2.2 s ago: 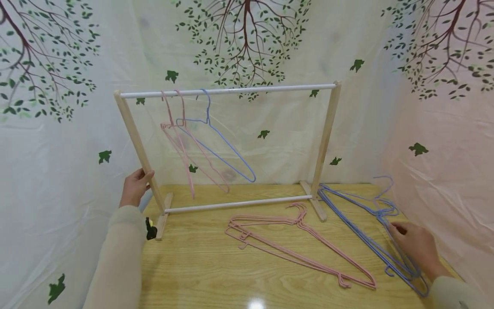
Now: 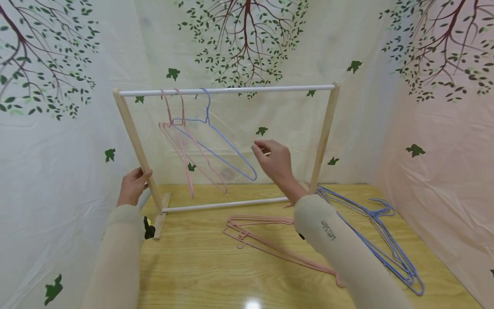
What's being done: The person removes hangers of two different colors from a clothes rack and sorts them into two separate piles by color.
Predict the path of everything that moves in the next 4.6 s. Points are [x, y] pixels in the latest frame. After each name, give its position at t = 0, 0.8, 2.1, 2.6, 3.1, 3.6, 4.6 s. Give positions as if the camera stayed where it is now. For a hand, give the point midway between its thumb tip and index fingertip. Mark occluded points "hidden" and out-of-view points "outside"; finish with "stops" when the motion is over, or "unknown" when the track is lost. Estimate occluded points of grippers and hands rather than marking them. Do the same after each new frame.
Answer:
blue wire hanger: [211, 136] [211, 138] [240, 127] [256, 137] [280, 144] [304, 151] [342, 162]
right hand: [254, 144] [233, 148] [268, 146] [287, 156] [311, 167] [332, 175] [368, 191]

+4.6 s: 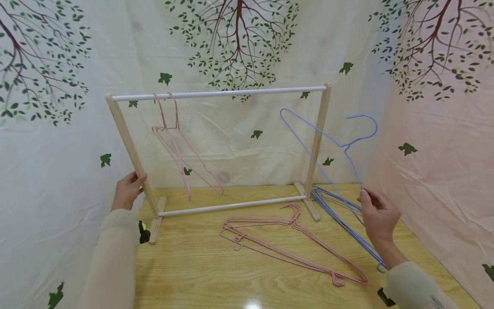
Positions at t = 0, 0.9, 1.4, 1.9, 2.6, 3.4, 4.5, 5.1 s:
blue wire hanger: [337, 162] [384, 174] [364, 184] [352, 202] [350, 207] [360, 220] stops
right hand: [363, 190] [407, 203] [394, 211] [382, 223] [381, 231] [390, 218] [272, 163] [210, 158]

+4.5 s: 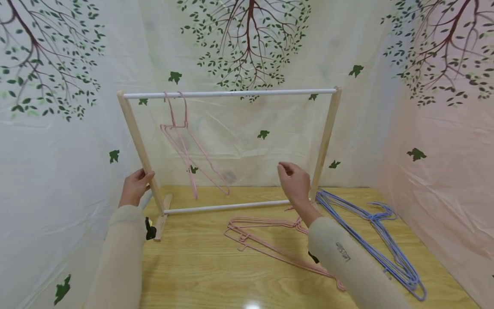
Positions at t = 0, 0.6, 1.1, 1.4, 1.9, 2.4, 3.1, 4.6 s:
pink wire hanger: [192, 145] [192, 145] [192, 145] [193, 145] [199, 140] [215, 131] [240, 130] [282, 182]
right hand: [280, 164] [219, 159] [208, 160] [209, 159] [220, 157] [238, 154] [267, 156] [317, 205]

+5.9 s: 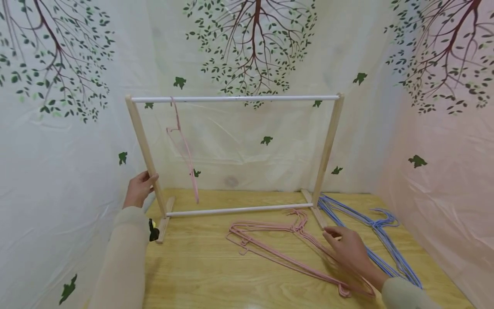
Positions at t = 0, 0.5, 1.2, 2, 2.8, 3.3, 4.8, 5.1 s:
pink wire hanger: [184, 149] [184, 149] [184, 149] [183, 148] [190, 141] [200, 129] [261, 140] [270, 153]
right hand: [323, 230] [288, 194] [230, 167] [191, 164] [210, 153] [221, 147] [290, 165] [298, 178]

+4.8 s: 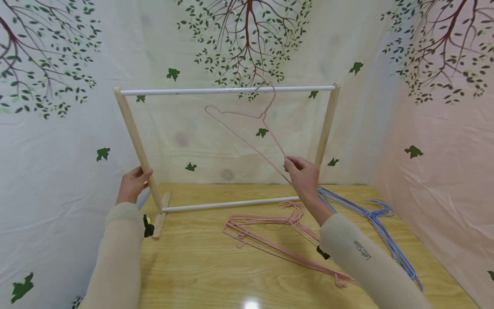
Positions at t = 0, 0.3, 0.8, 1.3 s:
pink wire hanger: [256, 134] [266, 146] [271, 167] [276, 203]
right hand: [286, 158] [294, 172] [301, 190] [306, 213]

